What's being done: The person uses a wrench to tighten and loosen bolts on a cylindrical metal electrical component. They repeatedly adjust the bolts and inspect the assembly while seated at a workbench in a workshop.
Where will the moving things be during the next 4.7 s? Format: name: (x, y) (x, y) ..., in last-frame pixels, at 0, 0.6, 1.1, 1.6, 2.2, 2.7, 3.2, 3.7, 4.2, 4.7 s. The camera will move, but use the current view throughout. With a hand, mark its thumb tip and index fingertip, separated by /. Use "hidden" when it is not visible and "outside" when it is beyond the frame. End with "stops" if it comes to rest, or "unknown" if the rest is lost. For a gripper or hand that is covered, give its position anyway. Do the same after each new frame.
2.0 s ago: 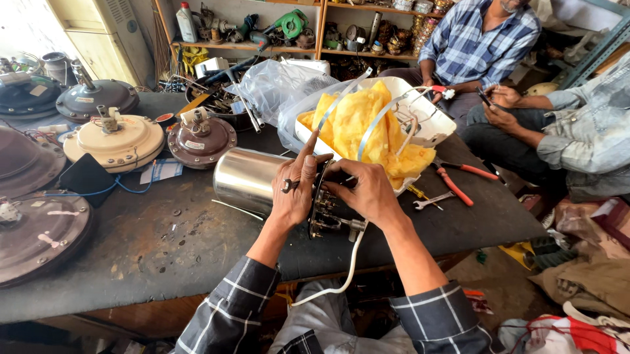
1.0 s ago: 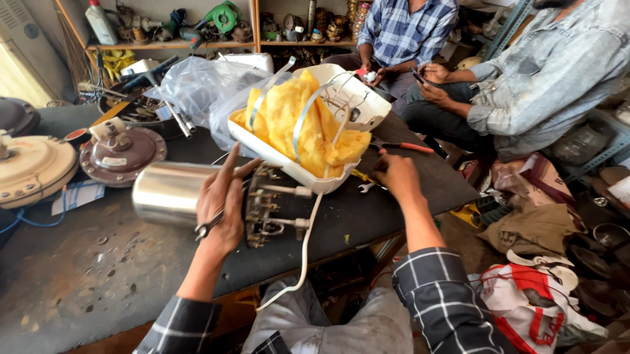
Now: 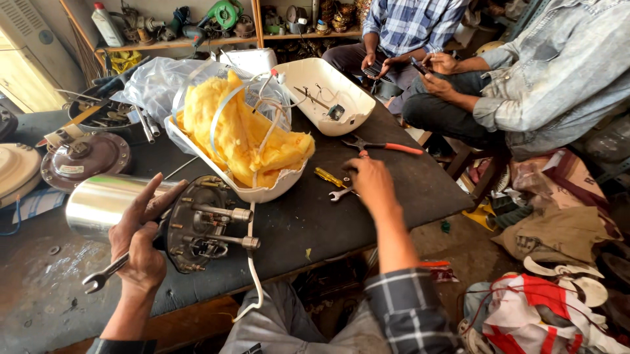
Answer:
steel cylindrical heater tank with flange and white cord: (133, 211) (124, 209) (117, 215) (105, 221) (117, 227) (109, 225) (107, 227) (85, 231) (77, 229) (92, 223)
dark steel open-ended wrench: (110, 269) (111, 267) (114, 262) (116, 245) (162, 198) (177, 168) (154, 178) (136, 196) (129, 207) (137, 202)
left hand: (152, 228)/(158, 176) (154, 226)/(161, 174) (154, 224)/(161, 171) (149, 214)/(153, 158) (181, 197)/(181, 167) (172, 156)/(192, 131) (176, 162)/(190, 130) (99, 166)/(130, 140) (150, 217)/(122, 172) (148, 197)/(146, 178)
right hand: (350, 171)/(343, 163) (350, 180)/(351, 172) (341, 96)/(342, 92) (248, 204)/(246, 194) (102, 234)/(109, 211) (126, 185)/(143, 177) (103, 211)/(115, 192) (112, 221)/(126, 202) (137, 215)/(127, 196) (229, 184)/(204, 162)

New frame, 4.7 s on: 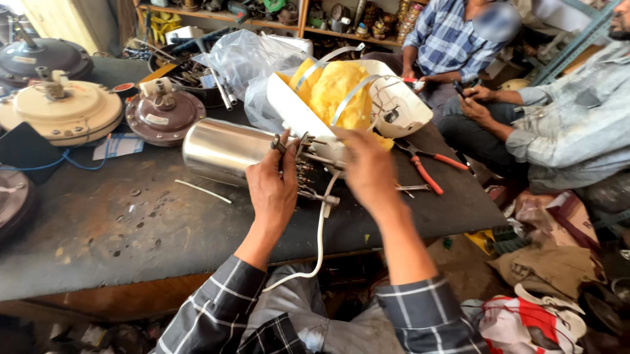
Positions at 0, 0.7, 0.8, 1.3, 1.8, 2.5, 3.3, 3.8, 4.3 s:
dark steel open-ended wrench: (280, 147) (273, 145) (271, 149) (270, 158) (275, 146) (279, 147) (278, 146) (279, 144) (284, 133)
silver open-ended wrench: (413, 188) (400, 189) (400, 188) (393, 185) (422, 153) (358, 139) (340, 133) (320, 126) (316, 129)
left hand: (291, 144)/(289, 129) (288, 142)/(288, 131) (288, 142)/(286, 130) (287, 151)/(288, 125) (282, 146)/(296, 129) (284, 149)/(303, 134) (279, 148)/(301, 131) (278, 146)/(298, 128) (288, 133)/(305, 116)
right hand: (347, 148)/(335, 125) (403, 197)/(404, 182) (403, 200)/(401, 184) (404, 188)/(406, 181) (427, 151)/(427, 149) (354, 135)/(357, 115) (372, 101)/(351, 95) (345, 92)/(333, 108) (345, 86)/(332, 107)

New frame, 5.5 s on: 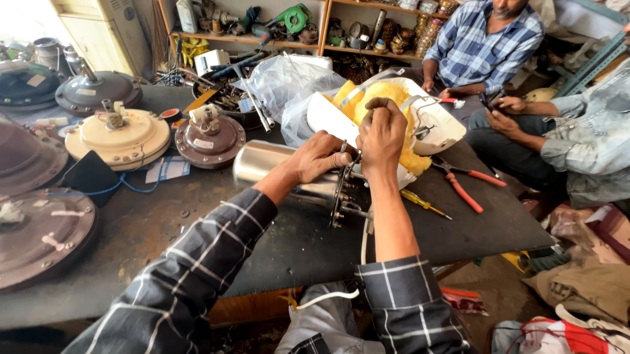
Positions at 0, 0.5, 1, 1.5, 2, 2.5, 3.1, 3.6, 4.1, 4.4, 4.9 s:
steel cylindrical heater tank with flange and white cord: (290, 177) (284, 188) (294, 197) (295, 193) (294, 194) (290, 190) (286, 192) (284, 195) (282, 200) (282, 201) (285, 212)
dark steel open-ended wrench: (344, 148) hidden hidden hidden hidden hidden hidden (355, 153) (361, 128) (376, 133) (394, 175)
silver open-ended wrench: (356, 159) (363, 162) (374, 142) (374, 141) (378, 138) (375, 133) (374, 126) (372, 144) (369, 166) (371, 171) (376, 218)
left hand: (350, 160)/(351, 158) (368, 177)/(349, 166) (364, 177)/(350, 166) (353, 177)/(351, 162) (360, 184)/(355, 161) (355, 180)/(355, 159) (353, 178)/(359, 151) (349, 166)/(349, 159) (352, 148)/(351, 147) (366, 148)/(365, 144) (384, 184)/(384, 177)
right hand: (380, 105)/(366, 106) (378, 113)/(368, 109) (389, 142)/(382, 108) (339, 170)/(387, 106) (347, 157)/(379, 109) (351, 133)/(385, 101) (354, 124)/(384, 97) (379, 122)/(374, 118) (366, 149)/(382, 117) (368, 158)/(383, 131) (375, 210)/(391, 200)

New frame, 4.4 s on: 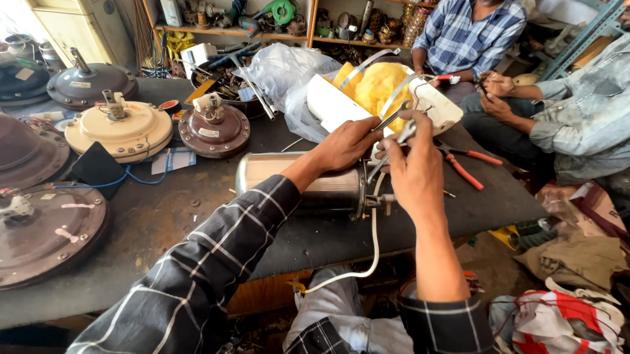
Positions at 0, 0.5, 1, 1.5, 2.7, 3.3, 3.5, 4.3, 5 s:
steel cylindrical heater tank with flange and white cord: (307, 185) (309, 196) (318, 211) (314, 215) (325, 191) (328, 190) (327, 187) (319, 192) (319, 192)
dark steel open-ended wrench: (390, 118) (407, 159) (429, 184) (420, 198) (398, 160) (399, 160) (398, 159) (396, 123) (320, 175)
silver open-ended wrench: (391, 152) (401, 195) (395, 250) (386, 267) (385, 235) (381, 222) (378, 218) (374, 209) (377, 198)
left hand: (381, 133)/(379, 130) (398, 168)/(396, 161) (411, 191)/(420, 179) (408, 209)/(410, 201) (389, 166)/(392, 158) (389, 166)/(390, 157) (389, 165)/(391, 156) (391, 129)/(388, 140) (332, 178)/(329, 175)
right hand: (387, 140)/(402, 114) (400, 188)/(415, 177) (404, 259)/(409, 253) (391, 279)/(378, 284) (387, 250)/(388, 230) (387, 237)/(393, 232) (385, 235)/(392, 233) (376, 228)/(378, 201) (382, 219)/(382, 195)

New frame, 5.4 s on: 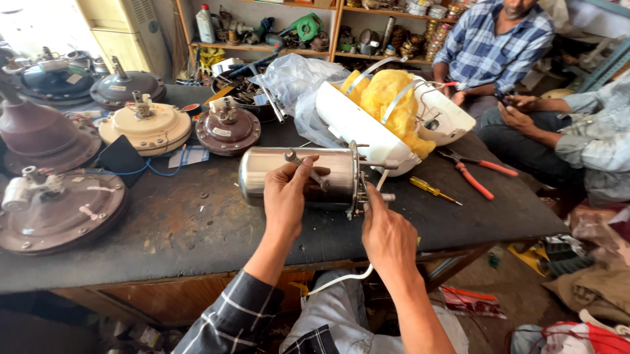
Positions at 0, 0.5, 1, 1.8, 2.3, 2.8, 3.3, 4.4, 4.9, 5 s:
steel cylindrical heater tank with flange and white cord: (300, 177) (300, 177) (305, 177) (309, 178) (308, 175) (306, 174) (307, 172) (298, 167) (300, 160) (299, 159)
dark steel open-ended wrench: (307, 170) (330, 184) (354, 200) (361, 207) (361, 206) (362, 207) (362, 200) (352, 194) (354, 186) (353, 183)
silver open-ended wrench: (364, 184) (367, 182) (368, 182) (381, 194) (379, 191) (375, 179) (375, 167) (373, 150) (384, 130) (384, 125)
left hand: (308, 160)/(320, 161) (349, 174)/(350, 164) (360, 197)/(353, 170) (370, 207)/(350, 174) (367, 205)/(346, 175) (366, 205)/(345, 176) (366, 199)/(342, 166) (365, 177)/(371, 140) (361, 167)/(367, 140) (359, 165)/(368, 134)
right hand: (369, 206)/(370, 184) (371, 204)/(373, 181) (371, 202)/(373, 179) (383, 215)/(386, 189) (385, 199)/(385, 192) (388, 167)/(399, 178) (371, 142)/(394, 150) (385, 117)/(370, 124) (377, 120)/(384, 102) (365, 149)/(397, 90)

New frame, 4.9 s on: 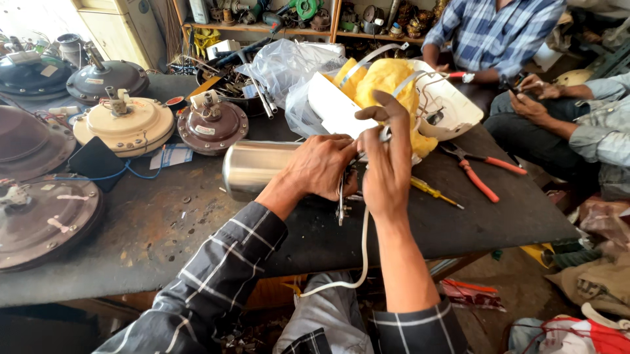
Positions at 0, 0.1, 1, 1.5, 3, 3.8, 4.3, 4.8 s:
dark steel open-ended wrench: (342, 200) (341, 196) (341, 191) (340, 191) (340, 164) (331, 183) (342, 190) (334, 132)
silver open-ended wrench: (372, 144) (371, 140) (368, 137) (372, 134) (370, 120) (373, 121) (375, 115) (368, 169)
left hand: (350, 179)/(356, 147) (348, 176)/(358, 140) (348, 174)/(366, 131) (349, 182)/(355, 152) (349, 139)/(347, 99) (330, 186)/(319, 151) (349, 187)/(349, 147) (352, 122)/(352, 106)
right hand: (364, 133)/(373, 109) (347, 171)/(389, 95) (317, 197)/(387, 112) (322, 173)/(393, 94) (339, 110)/(371, 103) (347, 106)/(372, 100) (350, 105)/(373, 100) (359, 162)/(367, 160)

